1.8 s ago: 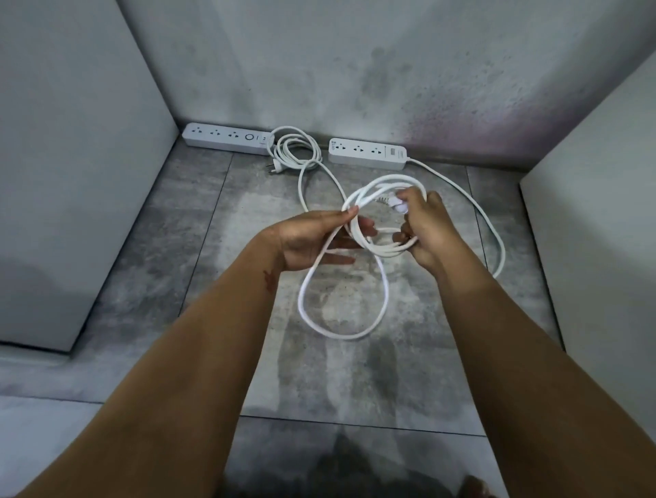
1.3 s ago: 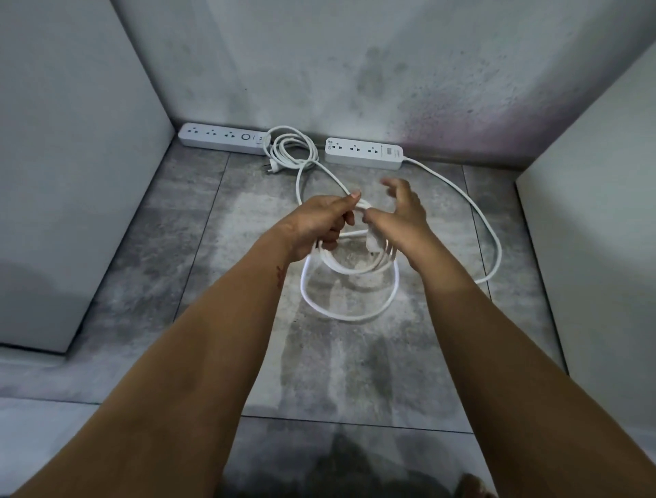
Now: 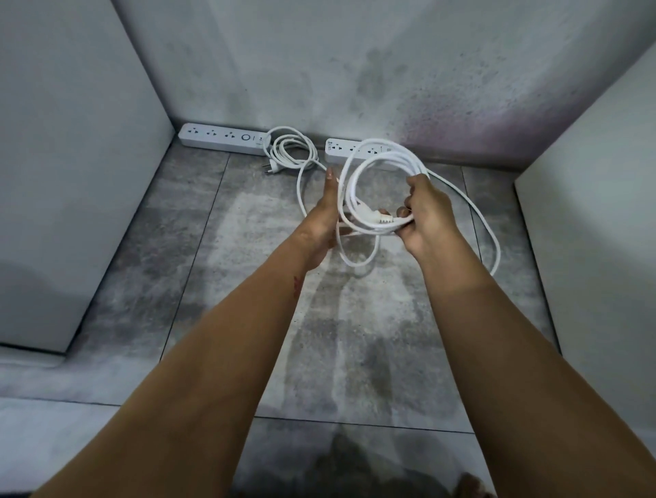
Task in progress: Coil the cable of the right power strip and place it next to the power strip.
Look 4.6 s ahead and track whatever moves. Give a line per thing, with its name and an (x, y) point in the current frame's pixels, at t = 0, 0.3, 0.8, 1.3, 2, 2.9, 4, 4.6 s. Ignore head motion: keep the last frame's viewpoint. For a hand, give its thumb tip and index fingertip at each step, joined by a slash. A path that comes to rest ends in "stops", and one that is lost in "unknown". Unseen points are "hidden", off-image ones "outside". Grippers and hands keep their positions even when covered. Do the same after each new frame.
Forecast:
white power strip cable: (381, 190) (384, 185) (358, 190) (367, 196) (373, 207) (389, 206) (390, 201) (376, 221)
left hand: (332, 170)/(370, 212) (337, 176)/(388, 217) (328, 161)/(359, 196) (323, 165)/(357, 192) (364, 181)/(377, 199) (356, 167)/(372, 205) (377, 166)/(381, 194) (371, 155)/(373, 198)
right hand: (406, 187)/(400, 184) (405, 189)/(397, 185) (356, 205)/(357, 218) (390, 159)/(389, 165) (408, 167)/(394, 190) (434, 185)/(414, 195) (429, 184)/(404, 203) (393, 154)/(389, 197)

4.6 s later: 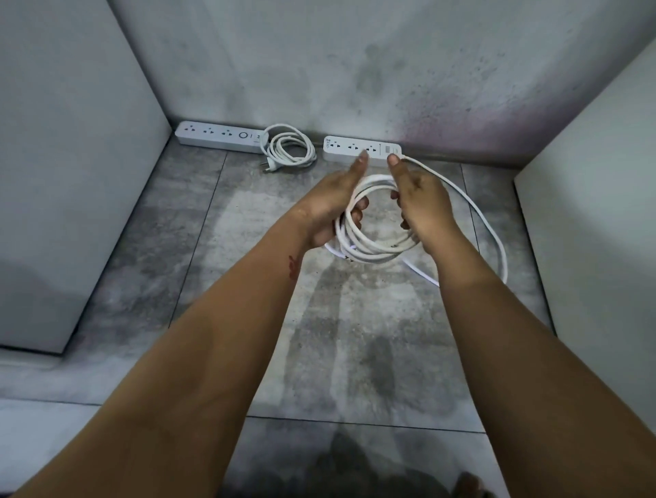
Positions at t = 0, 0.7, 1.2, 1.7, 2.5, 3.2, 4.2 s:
white power strip cable: (375, 220) (423, 173) (400, 169) (424, 193) (419, 172) (419, 190) (415, 211)
left hand: (369, 153)/(372, 196) (389, 157)/(398, 205) (393, 164)/(395, 173) (418, 194)/(424, 189) (410, 153)/(408, 161) (415, 165)/(416, 172) (417, 202)/(425, 197)
right hand: (392, 152)/(388, 195) (470, 170)/(434, 180) (427, 183)/(405, 197) (424, 178)/(421, 160) (438, 173)/(458, 185) (436, 164)/(414, 182) (420, 201)/(429, 173)

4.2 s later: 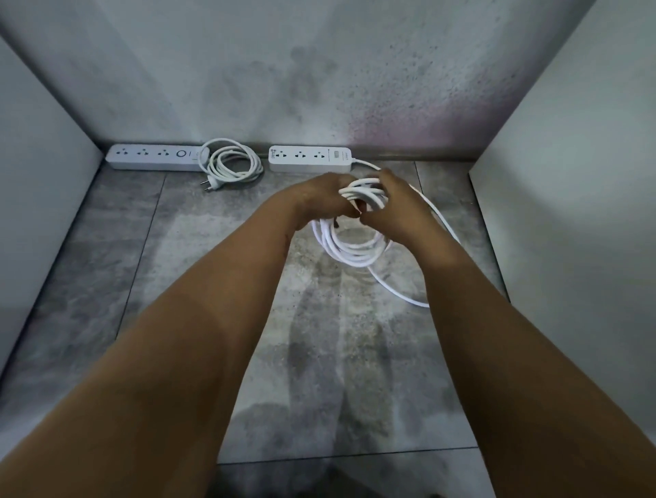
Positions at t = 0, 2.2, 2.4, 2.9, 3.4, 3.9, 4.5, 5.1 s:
white power strip cable: (355, 223) (379, 200) (381, 198) (382, 224) (397, 196) (389, 204) (392, 212) (397, 186)
left hand: (354, 213)/(363, 207) (373, 208)/(362, 206) (371, 205)/(354, 191) (381, 218)/(377, 189) (386, 198)/(372, 205) (365, 199)/(369, 190) (369, 172)/(380, 177) (386, 169)/(371, 184)

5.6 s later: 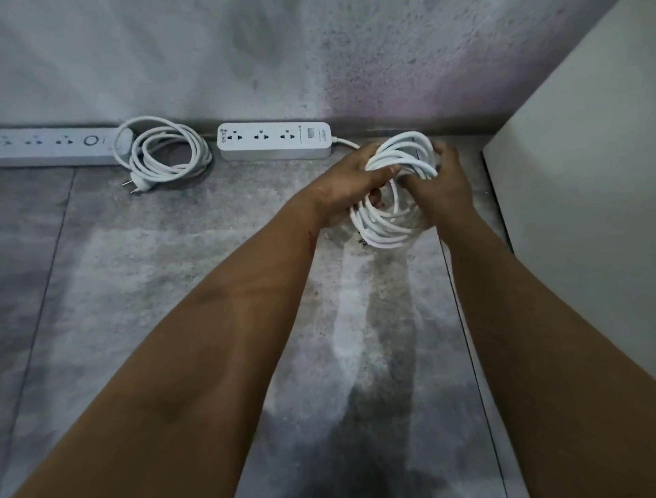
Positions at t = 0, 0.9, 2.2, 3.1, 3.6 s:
white power strip cable: (394, 190) (391, 174) (381, 152) (372, 150) (375, 143)
left hand: (397, 167)/(400, 155) (373, 162)/(375, 161) (312, 169)/(289, 138) stops
right hand: (395, 170)/(424, 148) (406, 159)/(419, 163) (405, 160)/(420, 163) (349, 185)/(369, 144) (361, 172)/(371, 134)

